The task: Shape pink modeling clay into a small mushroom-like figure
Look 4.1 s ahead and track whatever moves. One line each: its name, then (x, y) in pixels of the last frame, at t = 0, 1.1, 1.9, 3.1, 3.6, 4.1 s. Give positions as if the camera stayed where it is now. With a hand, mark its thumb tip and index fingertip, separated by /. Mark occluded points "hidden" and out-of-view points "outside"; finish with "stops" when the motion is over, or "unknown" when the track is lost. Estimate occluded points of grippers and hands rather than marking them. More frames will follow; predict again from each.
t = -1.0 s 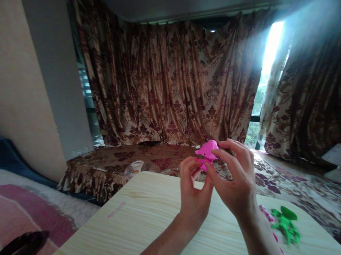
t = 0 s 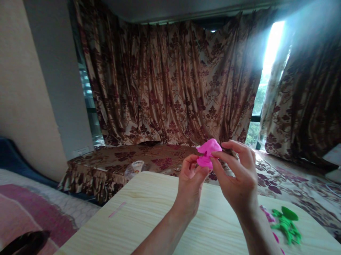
pink clay mushroom: (208, 152) (203, 154) (211, 159) (203, 156) stops
left hand: (209, 167)/(200, 158) (198, 162)/(206, 164) (204, 164)/(216, 173) (203, 162)/(210, 165) (202, 163)/(207, 164) (202, 162)/(207, 164)
right hand: (215, 159)/(213, 154) (213, 162)/(210, 155) (223, 156)/(214, 149) (213, 163)/(207, 162) (210, 164)/(207, 159) (210, 165)/(209, 153)

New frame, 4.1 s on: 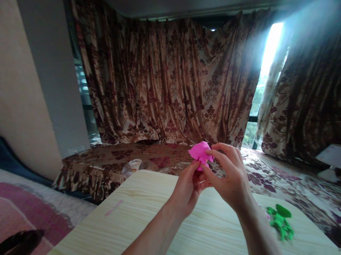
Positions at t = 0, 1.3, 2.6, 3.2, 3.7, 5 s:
right hand: (208, 164)/(207, 151) (209, 155)/(204, 154) (214, 157)/(210, 152) (209, 160)/(208, 156) (202, 165)/(204, 148) (210, 161)/(210, 149)

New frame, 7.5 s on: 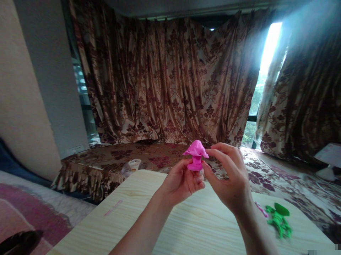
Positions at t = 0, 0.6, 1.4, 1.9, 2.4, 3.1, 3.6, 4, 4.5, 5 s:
pink clay mushroom: (196, 154) (201, 158) (204, 158) (201, 157) (200, 155) (203, 153) (201, 153) (202, 157) (193, 153) (193, 157)
left hand: (193, 160)/(204, 161) (196, 163)/(206, 165) (202, 164)/(207, 170) (196, 163)/(206, 166) (195, 160)/(204, 164) (195, 160)/(205, 165) (194, 159)/(205, 161) (194, 162)/(206, 162) (189, 161)/(198, 163) (189, 162)/(199, 159)
right hand: (208, 163)/(206, 151) (207, 162)/(203, 155) (210, 161)/(203, 157) (212, 163)/(209, 152) (212, 161)/(211, 146) (214, 160)/(213, 152) (211, 162)/(213, 150) (211, 162)/(207, 157) (206, 163)/(204, 151) (206, 164)/(200, 160)

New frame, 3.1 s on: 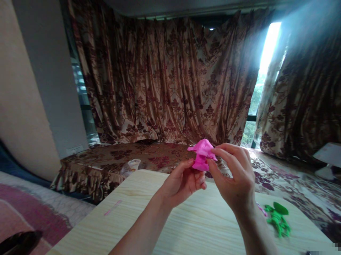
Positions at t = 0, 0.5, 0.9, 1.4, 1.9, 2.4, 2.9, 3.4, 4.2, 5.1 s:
pink clay mushroom: (202, 153) (199, 153) (201, 157) (192, 153) (192, 157) (192, 156) (193, 157) (196, 158) (193, 155) (204, 165)
left hand: (194, 160)/(204, 165) (193, 159)/(204, 160) (194, 162)/(205, 162) (188, 160)/(197, 163) (188, 162)/(198, 159) (188, 160)/(198, 162) (189, 159)/(199, 165) (189, 161)/(203, 164) (187, 159)/(199, 162) (199, 165)/(210, 168)
right hand: (212, 160)/(212, 152) (210, 162)/(211, 149) (210, 162)/(206, 157) (205, 162)/(203, 151) (204, 164)/(199, 160) (206, 165)/(204, 156) (206, 164)/(199, 160) (207, 166)/(204, 154) (208, 165)/(207, 151) (212, 160)/(209, 152)

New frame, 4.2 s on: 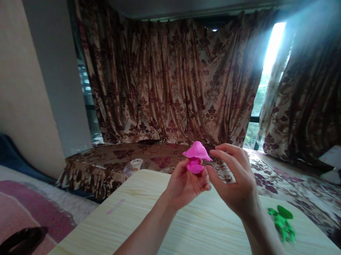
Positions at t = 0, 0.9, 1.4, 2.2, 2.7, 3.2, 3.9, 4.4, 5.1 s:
pink clay mushroom: (197, 156) (207, 166) (214, 165) (207, 155) (211, 156) (212, 158) (213, 159) (215, 159) (216, 161)
left hand: (191, 160)/(202, 164) (202, 166)/(213, 170) (207, 168)/(213, 167) (200, 161)/(210, 161) (205, 162)/(210, 163) (208, 165)/(211, 163) (209, 166)/(211, 165) (210, 167)/(213, 165) (210, 167)/(214, 165)
right hand: (212, 166)/(211, 153) (216, 162)/(212, 153) (223, 158)/(220, 152) (219, 161)/(212, 151) (220, 161)/(214, 154) (221, 161)/(215, 155) (221, 160)/(215, 151) (223, 160)/(219, 148) (222, 161)/(218, 151)

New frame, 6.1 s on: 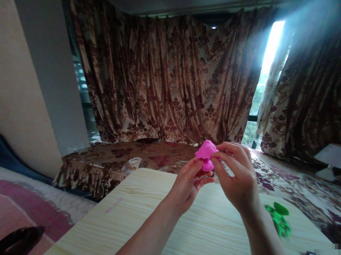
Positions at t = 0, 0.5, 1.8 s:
left hand: (204, 161)/(207, 160) (202, 159)/(205, 158) (195, 157)/(203, 158)
right hand: (217, 160)/(212, 157) (212, 162)/(211, 151) (217, 162)/(222, 143)

